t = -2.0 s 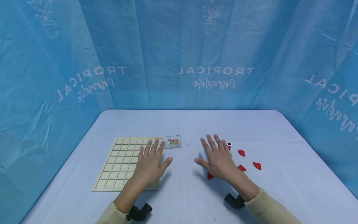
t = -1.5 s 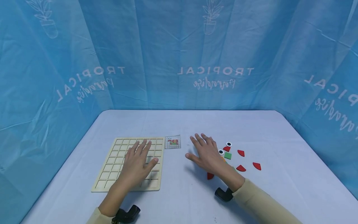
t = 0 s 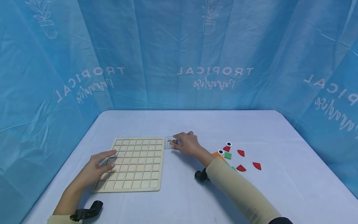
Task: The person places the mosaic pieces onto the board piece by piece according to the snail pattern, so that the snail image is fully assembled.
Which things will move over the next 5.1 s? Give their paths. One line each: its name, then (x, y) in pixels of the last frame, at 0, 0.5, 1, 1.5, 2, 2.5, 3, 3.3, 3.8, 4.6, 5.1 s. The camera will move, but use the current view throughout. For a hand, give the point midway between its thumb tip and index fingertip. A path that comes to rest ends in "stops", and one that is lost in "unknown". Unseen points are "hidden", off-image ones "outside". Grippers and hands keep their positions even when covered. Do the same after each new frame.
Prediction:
wooden grid board: (132, 163) (132, 163) (133, 163) (134, 163) (147, 164) (165, 164) (179, 163) (183, 163) (189, 163) stops
snail pattern card: (172, 142) (173, 143) (173, 143) (176, 143) (187, 145) (200, 144) (212, 143) (217, 143) (222, 143) stops
red quarter-circle tile: hidden hidden hidden hidden hidden (219, 170) (219, 170) (222, 171) (226, 174) stops
red quarter-circle tile: hidden hidden hidden hidden hidden (211, 167) (211, 167) (216, 167) (222, 168) stops
left hand: (113, 156) (108, 158) (107, 159) (108, 160) (121, 162) (137, 160) (150, 159) (155, 159) (161, 159) stops
right hand: (169, 141) (169, 141) (170, 142) (174, 144) (185, 146) (198, 145) (210, 144) (215, 144) (220, 143) (227, 138) (241, 148)

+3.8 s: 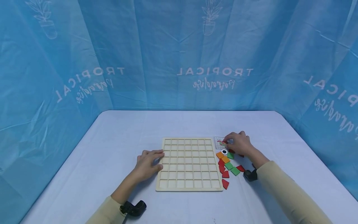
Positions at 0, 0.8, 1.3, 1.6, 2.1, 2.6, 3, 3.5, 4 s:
red quarter-circle tile: (257, 166) (257, 166) (257, 166) (257, 166) (257, 166) (251, 164) (251, 168) (250, 167) (238, 160)
right hand: (220, 144) (227, 139) (241, 148) (250, 156) (252, 164) (245, 164) (248, 170) (243, 168) (232, 161)

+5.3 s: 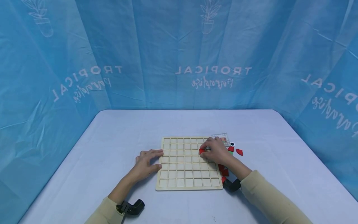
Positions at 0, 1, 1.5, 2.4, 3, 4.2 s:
red quarter-circle tile: (240, 167) (240, 167) (240, 167) (239, 164) (239, 165) (202, 158)
right hand: (196, 152) (220, 152) (237, 167) (235, 165) (232, 165) (197, 158)

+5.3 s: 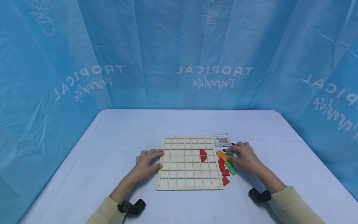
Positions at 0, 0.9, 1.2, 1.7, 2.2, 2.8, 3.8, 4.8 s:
orange square tile: (225, 157) (237, 165) (237, 165) (237, 162) (208, 152) (197, 151) stops
right hand: (222, 156) (235, 166) (233, 165) (232, 163) (205, 152) (193, 151) (208, 149) (216, 153)

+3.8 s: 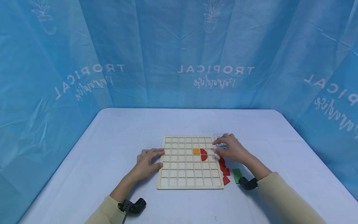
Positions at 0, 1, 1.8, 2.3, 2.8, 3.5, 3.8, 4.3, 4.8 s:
orange square tile: hidden (220, 154) (214, 154) (199, 156) stops
right hand: (209, 148) (216, 153) (210, 154) (196, 156) (194, 157) (194, 158) (197, 153) (223, 148) (230, 151)

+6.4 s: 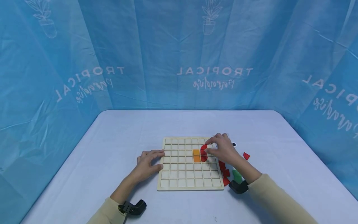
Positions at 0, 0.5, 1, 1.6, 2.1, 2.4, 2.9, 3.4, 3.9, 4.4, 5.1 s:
red quarter-circle tile: (204, 147) (190, 148) (190, 151) stops
red quarter-circle tile: (246, 156) (246, 156) (246, 156) (246, 156) (246, 155) (246, 155) (246, 155) (246, 155) (240, 152) (206, 154) (189, 157)
right hand: (201, 148) (188, 149) (186, 151) (186, 151) (213, 147) (230, 150) (241, 156) (243, 156) (237, 154) (203, 155) (187, 158)

